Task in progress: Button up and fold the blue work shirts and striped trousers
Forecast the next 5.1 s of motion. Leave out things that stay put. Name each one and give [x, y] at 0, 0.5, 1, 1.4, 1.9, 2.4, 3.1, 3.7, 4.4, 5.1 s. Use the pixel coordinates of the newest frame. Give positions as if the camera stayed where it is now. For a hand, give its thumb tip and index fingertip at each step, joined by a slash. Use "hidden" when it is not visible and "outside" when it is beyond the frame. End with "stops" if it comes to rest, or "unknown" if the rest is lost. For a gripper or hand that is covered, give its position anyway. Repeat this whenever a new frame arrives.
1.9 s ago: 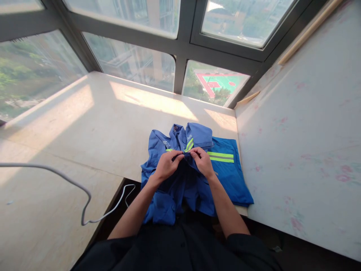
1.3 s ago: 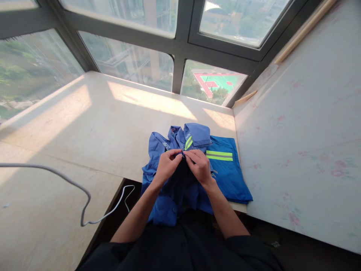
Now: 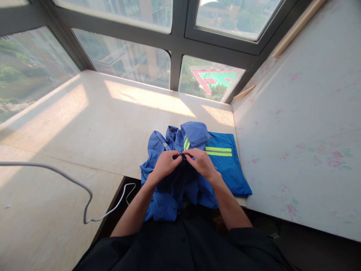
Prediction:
slate-blue work shirt with neon stripes: [178, 172] [178, 172] [180, 171] [179, 173] [180, 173] [180, 173] [180, 173] [180, 173] [173, 171] [169, 147]
left hand: [181, 157]/[184, 160] [181, 155]/[183, 159] [181, 153]/[183, 153] [182, 155]/[183, 152] [183, 157]/[186, 152] [185, 156]/[183, 155] [183, 158]/[186, 160] [177, 160]/[183, 161] [159, 169]/[144, 146] [170, 172]/[166, 152]
right hand: [186, 155]/[181, 154] [187, 154]/[181, 154] [186, 155]/[184, 156] [186, 153]/[183, 153] [189, 153]/[185, 154] [189, 154]/[187, 156] [188, 158]/[187, 159] [195, 148]/[193, 150] [206, 143]/[208, 147] [203, 51]/[208, 79]

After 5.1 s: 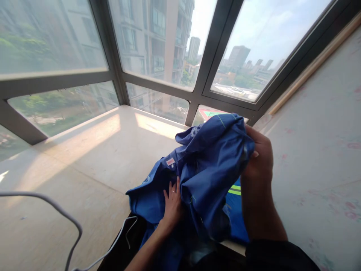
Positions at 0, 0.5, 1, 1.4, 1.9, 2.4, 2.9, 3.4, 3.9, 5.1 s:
slate-blue work shirt with neon stripes: [192, 175] [156, 151] [144, 153] [136, 154] [134, 154] [129, 142] [132, 152] stops
bright blue work shirt with neon stripes: [235, 211] [235, 211] [235, 211] [235, 211] [235, 211] [235, 211] [235, 211] [252, 198] [265, 195] [222, 183]
left hand: [184, 203]/[182, 181] [109, 148]/[112, 143] unknown
right hand: [234, 122]/[236, 134] [206, 128]/[206, 127] [190, 174]/[187, 171] [200, 186]/[198, 183] [204, 191]/[201, 188] [206, 195]/[205, 192] [217, 193]/[216, 191] [244, 211]/[249, 204] [244, 200]/[244, 193] [222, 184]/[226, 174]

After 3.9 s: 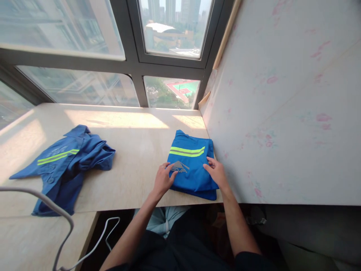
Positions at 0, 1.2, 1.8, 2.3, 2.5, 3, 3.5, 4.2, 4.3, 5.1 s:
bright blue work shirt with neon stripes: [192, 165] [164, 167] [169, 162] [159, 159] [156, 158] [146, 161] [155, 164] [153, 164] [154, 153] [145, 146]
left hand: [176, 171]/[176, 164] [153, 157]/[143, 148] [150, 136]/[152, 134] [127, 177]/[128, 180] [129, 189]/[132, 189] [138, 172]/[135, 167] [156, 163]/[150, 148] [143, 201]/[142, 186] [150, 189]/[145, 175] [148, 172]/[163, 172]
right hand: [204, 164]/[205, 157] [188, 156]/[190, 145] [195, 141]/[194, 140] [189, 142]/[189, 143] [189, 140]/[190, 141] [191, 193]/[183, 188] [184, 161]/[179, 154] [172, 143]/[171, 144] [176, 126]/[174, 125] [163, 164]/[167, 153]

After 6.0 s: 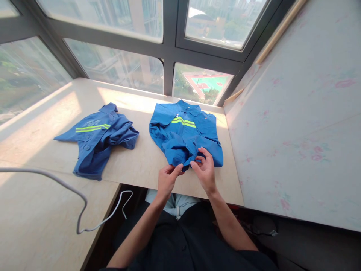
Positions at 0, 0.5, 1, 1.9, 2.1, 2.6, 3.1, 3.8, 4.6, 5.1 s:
bright blue work shirt with neon stripes: [186, 135] [188, 135] [187, 135] [187, 135] [187, 136] [187, 141] [186, 141] [187, 143] [189, 146] [189, 146]
left hand: [183, 165]/[182, 169] [187, 168]/[186, 175] [187, 169]/[187, 170] [188, 169]/[187, 175] [190, 171]/[190, 178] [167, 181]/[165, 188] [180, 173]/[177, 163] [185, 166]/[189, 164] [191, 169]/[193, 168] [190, 168]/[192, 167]
right hand: [193, 162]/[200, 149] [190, 166]/[191, 170] [192, 166]/[193, 175] [192, 168]/[194, 175] [194, 170]/[195, 176] [209, 172]/[209, 178] [208, 175]/[213, 181] [193, 170]/[187, 170] [196, 169]/[192, 168] [197, 168]/[193, 169]

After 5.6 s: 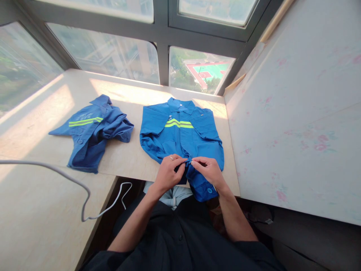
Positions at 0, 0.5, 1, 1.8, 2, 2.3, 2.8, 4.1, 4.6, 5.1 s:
bright blue work shirt with neon stripes: [182, 139] [181, 139] [179, 141] [179, 142] [179, 141] [179, 141] [179, 141] [180, 146] stops
left hand: [184, 164]/[188, 161] [174, 161]/[177, 162] [159, 161]/[161, 156] [181, 161]/[182, 159] [181, 159]/[184, 157] [182, 157]/[184, 156] [184, 157]/[186, 156] [187, 163]/[189, 165] [187, 161]/[189, 163] [185, 160]/[187, 163]
right hand: [192, 162]/[189, 163] [200, 156]/[199, 158] [207, 165]/[201, 160] [189, 157]/[185, 158] [189, 156]/[186, 157] [186, 156]/[184, 156] [189, 156]/[184, 156] [190, 161]/[187, 163] stops

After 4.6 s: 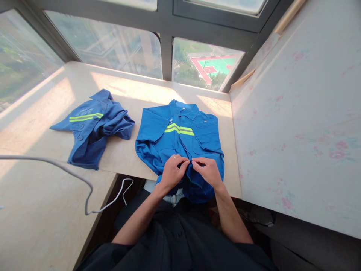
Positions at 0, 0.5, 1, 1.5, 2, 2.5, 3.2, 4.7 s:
bright blue work shirt with neon stripes: [180, 145] [181, 146] [181, 148] [179, 151] [179, 151] [179, 150] [177, 151] [175, 159]
left hand: [188, 161]/[190, 164] [186, 160]/[188, 163] [182, 159]/[182, 162] [165, 163]/[167, 160] [180, 160]/[179, 157] [181, 158]/[183, 159] [185, 158]/[188, 157] [177, 151]/[178, 147]
right hand: [193, 162]/[190, 161] [192, 163]/[190, 163] [193, 161]/[192, 163] [205, 162]/[201, 160] [186, 157]/[183, 154] [186, 156]/[185, 155] [190, 155]/[186, 155] [205, 153]/[199, 152]

